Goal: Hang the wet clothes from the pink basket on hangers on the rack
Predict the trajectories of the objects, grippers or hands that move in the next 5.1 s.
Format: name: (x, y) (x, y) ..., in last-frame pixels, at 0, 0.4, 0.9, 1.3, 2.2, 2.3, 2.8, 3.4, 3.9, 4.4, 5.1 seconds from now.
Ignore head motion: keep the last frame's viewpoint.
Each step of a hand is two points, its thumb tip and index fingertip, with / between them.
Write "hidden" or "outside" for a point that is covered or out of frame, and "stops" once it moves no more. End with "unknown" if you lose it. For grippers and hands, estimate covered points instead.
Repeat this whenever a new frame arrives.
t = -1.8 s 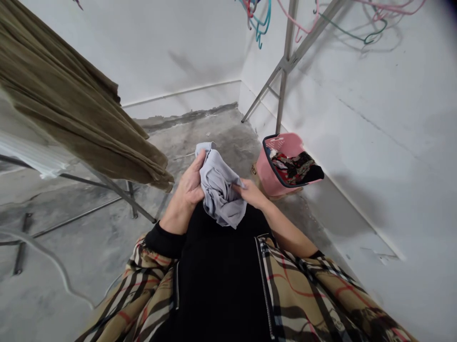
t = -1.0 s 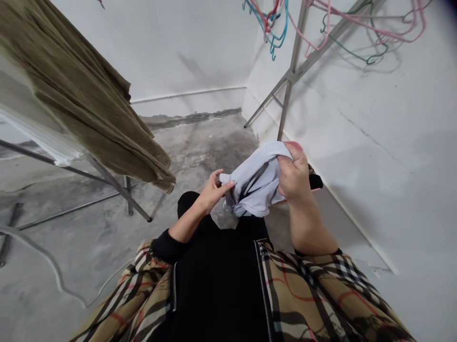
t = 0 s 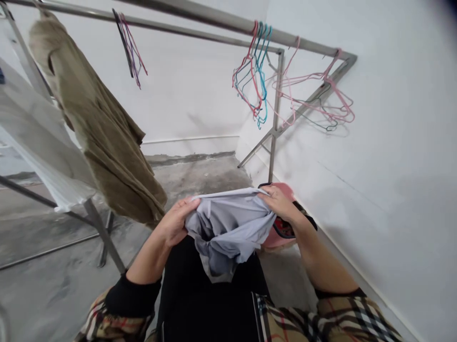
light grey hooded jacket: (227, 228) (203, 239) (188, 243) (188, 244) (209, 223) (214, 222) (235, 232) (242, 230) (226, 220) (233, 220) (228, 196)
red hanger: (248, 81) (248, 81) (242, 70) (240, 71) (256, 227) (266, 232) (259, 240) (269, 216) (266, 203) (239, 200) (222, 168)
left hand: (205, 203)/(207, 207) (204, 210)/(205, 221) (184, 214)/(189, 223) (186, 213)/(190, 221) (202, 195)/(202, 193) (208, 195)/(206, 193) (240, 237)/(237, 237) (225, 203)/(232, 202) (213, 193)/(223, 187) (192, 194)/(197, 191) (177, 184)/(182, 179)
right hand: (256, 197)/(252, 200) (258, 113)/(258, 108) (268, 93)/(265, 91) (264, 88)/(265, 92) (270, 225)/(263, 224) (282, 234)/(270, 238) (256, 229)/(248, 240) (271, 211)/(262, 212) (250, 225)/(248, 223) (283, 211)/(278, 207) (287, 194)/(291, 179)

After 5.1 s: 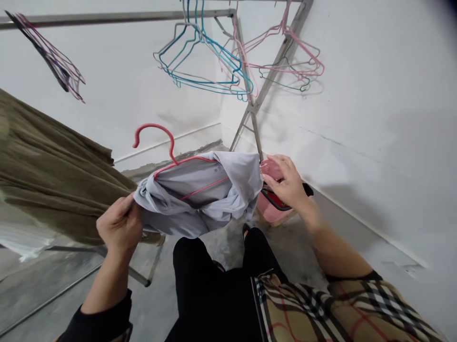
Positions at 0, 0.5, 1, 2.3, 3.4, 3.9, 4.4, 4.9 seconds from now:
light grey hooded jacket: (200, 196) (205, 198) (227, 202) (226, 181) (226, 192) (228, 198) (225, 184) (214, 158)
red hanger: (182, 169) (187, 169) (213, 180) (187, 125) (185, 150) (183, 172) (186, 124) (94, 42)
left hand: (141, 200)/(146, 193) (137, 195)/(144, 188) (164, 201)/(171, 199) (117, 166)/(115, 162) (116, 183)/(127, 171) (103, 174)/(122, 171) (115, 177)/(95, 156) (143, 197)/(133, 188)
right hand: (263, 175)/(264, 158) (256, 165)/(248, 165) (234, 154)/(228, 156) (255, 141)/(249, 137) (256, 164)/(249, 163) (252, 175)/(245, 174) (256, 154)/(251, 151) (194, 91)/(195, 83)

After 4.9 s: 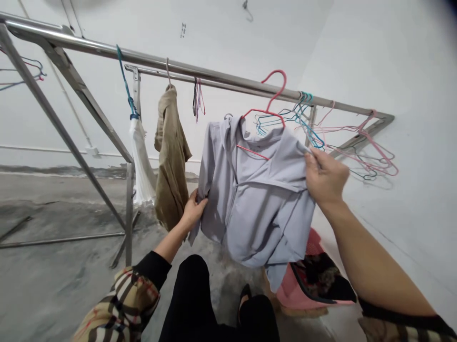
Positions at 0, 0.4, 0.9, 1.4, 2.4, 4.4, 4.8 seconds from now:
light grey hooded jacket: (256, 195) (226, 164) (227, 171) (238, 161) stops
red hanger: (264, 116) (230, 87) (229, 96) hidden hidden (243, 120) (243, 120)
red and black patterned top: (318, 276) (318, 276) (318, 276) (318, 276) (345, 223) (251, 235) (251, 239)
left hand: (208, 198)/(203, 188) (219, 222)/(215, 211) (236, 230)/(234, 223) (258, 239)/(253, 235) (275, 246)/(267, 246) (263, 200)/(268, 200) (255, 197)/(260, 196)
right hand: (307, 156)/(304, 150) (254, 107)/(253, 107) (211, 137)/(218, 121) (294, 255)/(296, 252) (319, 246)/(316, 244) (290, 234)/(284, 229) (303, 234)/(294, 226)

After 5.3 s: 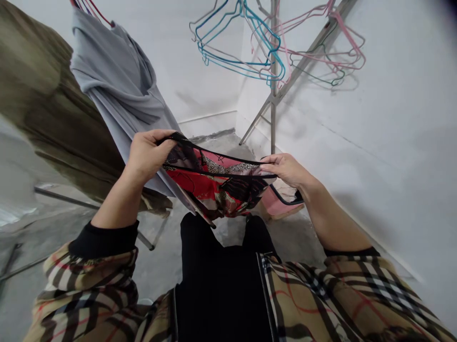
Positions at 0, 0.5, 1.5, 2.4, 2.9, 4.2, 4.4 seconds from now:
red and black patterned top: (218, 185) (221, 190) (233, 176) (224, 180) (229, 186) (183, 191) (181, 190)
white hanger: (228, 30) (228, 30) (228, 30) (228, 30) (228, 30) (227, 12) outside
left hand: (177, 142)/(182, 135) (201, 149)/(203, 149) (192, 168)/(197, 162) (193, 156)/(193, 154) (197, 161)/(194, 162) (190, 153)/(186, 166) (185, 154)/(185, 164)
right hand: (259, 167)/(256, 166) (257, 171)/(257, 173) (266, 134)/(261, 135) (264, 147)/(262, 150) (271, 145)/(269, 147) (259, 65)/(259, 61) (250, 41)/(246, 50)

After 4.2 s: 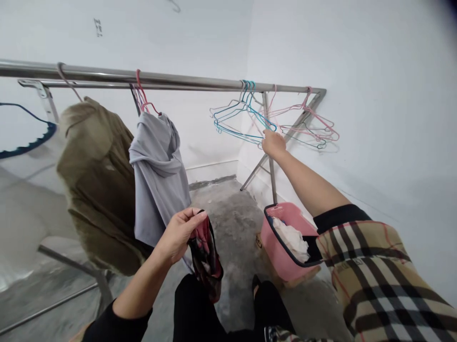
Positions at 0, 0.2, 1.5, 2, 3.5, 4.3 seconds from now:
red and black patterned top: (206, 256) (206, 255) (217, 232) (221, 250) (227, 239) (234, 254)
white hanger: (241, 114) (238, 104) (264, 221) (263, 216) (231, 215) (242, 221)
left hand: (210, 212)/(203, 223) (204, 212)/(202, 220) (229, 204)/(231, 195) (234, 206)/(233, 202) (204, 218)/(208, 212) (216, 223)/(216, 217)
right hand: (263, 139)/(262, 136) (256, 126)/(253, 130) (300, 251)/(289, 239) (296, 230)/(298, 218) (284, 226)/(282, 215) (270, 223)/(264, 224)

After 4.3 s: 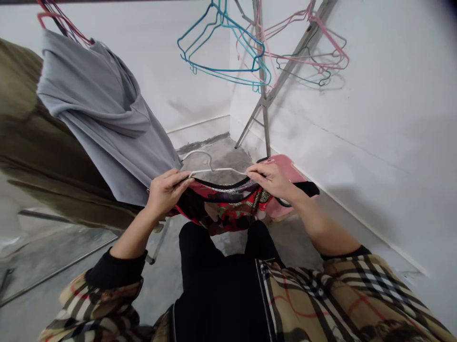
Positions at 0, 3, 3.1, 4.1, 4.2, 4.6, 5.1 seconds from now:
red and black patterned top: (223, 204) (161, 117) stops
white hanger: (214, 174) hidden hidden (128, 42) stops
white knit garment: hidden (279, 176) (278, 174) (327, 146) (316, 173) (234, 197) (223, 198)
left hand: (193, 179)/(194, 174) (245, 184)/(240, 186) (244, 184)/(240, 186) (264, 202)/(273, 209) (260, 198)/(268, 199) (226, 184)/(228, 178) (227, 186)/(224, 171)
right hand: (249, 173)/(244, 176) (280, 175)/(279, 177) (285, 168)/(282, 169) (379, 26)/outside (393, 65)/(394, 39) (278, 190)/(277, 185) (250, 193)/(247, 187)

